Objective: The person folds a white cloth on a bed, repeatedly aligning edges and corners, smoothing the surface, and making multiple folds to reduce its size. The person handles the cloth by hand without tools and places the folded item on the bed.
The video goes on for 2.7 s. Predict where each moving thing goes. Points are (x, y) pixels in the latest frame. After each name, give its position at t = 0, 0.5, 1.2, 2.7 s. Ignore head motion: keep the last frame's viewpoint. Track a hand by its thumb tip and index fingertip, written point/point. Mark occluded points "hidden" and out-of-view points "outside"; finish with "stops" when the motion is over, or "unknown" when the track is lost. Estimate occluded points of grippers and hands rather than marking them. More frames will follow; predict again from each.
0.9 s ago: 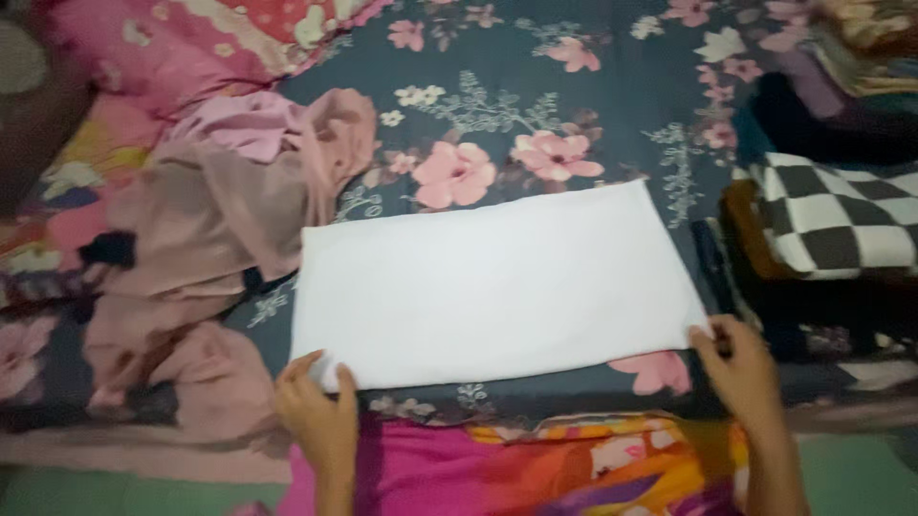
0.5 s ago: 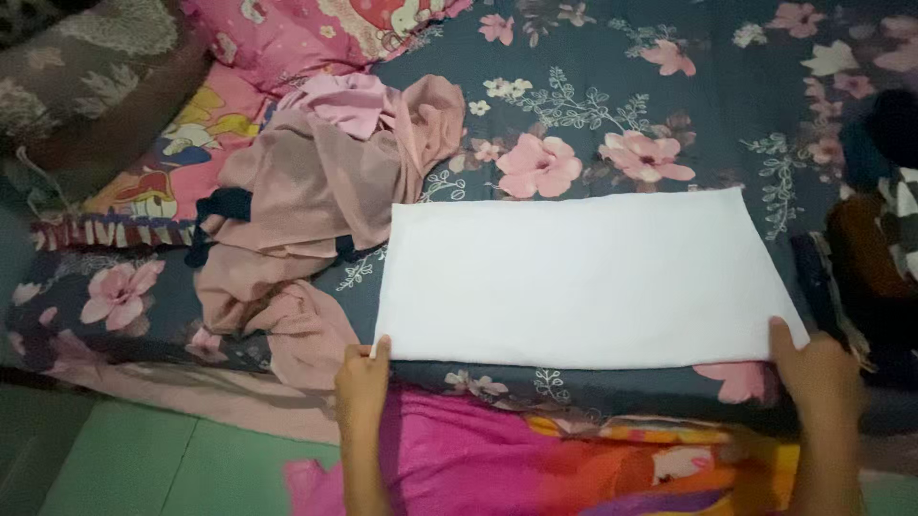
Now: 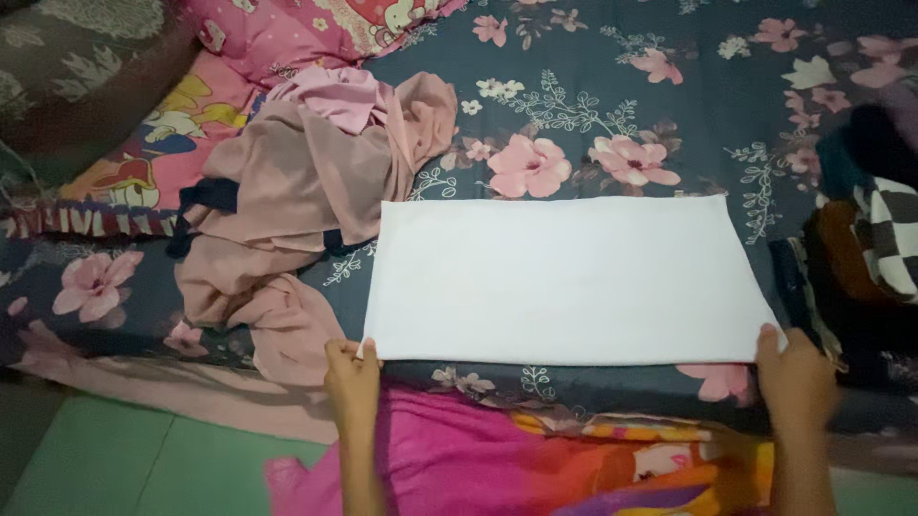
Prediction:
left hand: (369, 342)/(360, 350) (377, 349)/(371, 351) (468, 303)/(457, 282) (379, 355)/(376, 325)
right hand: (767, 329)/(783, 350) (533, 316)/(542, 283) (647, 273)/(662, 241) (777, 352)/(767, 323)

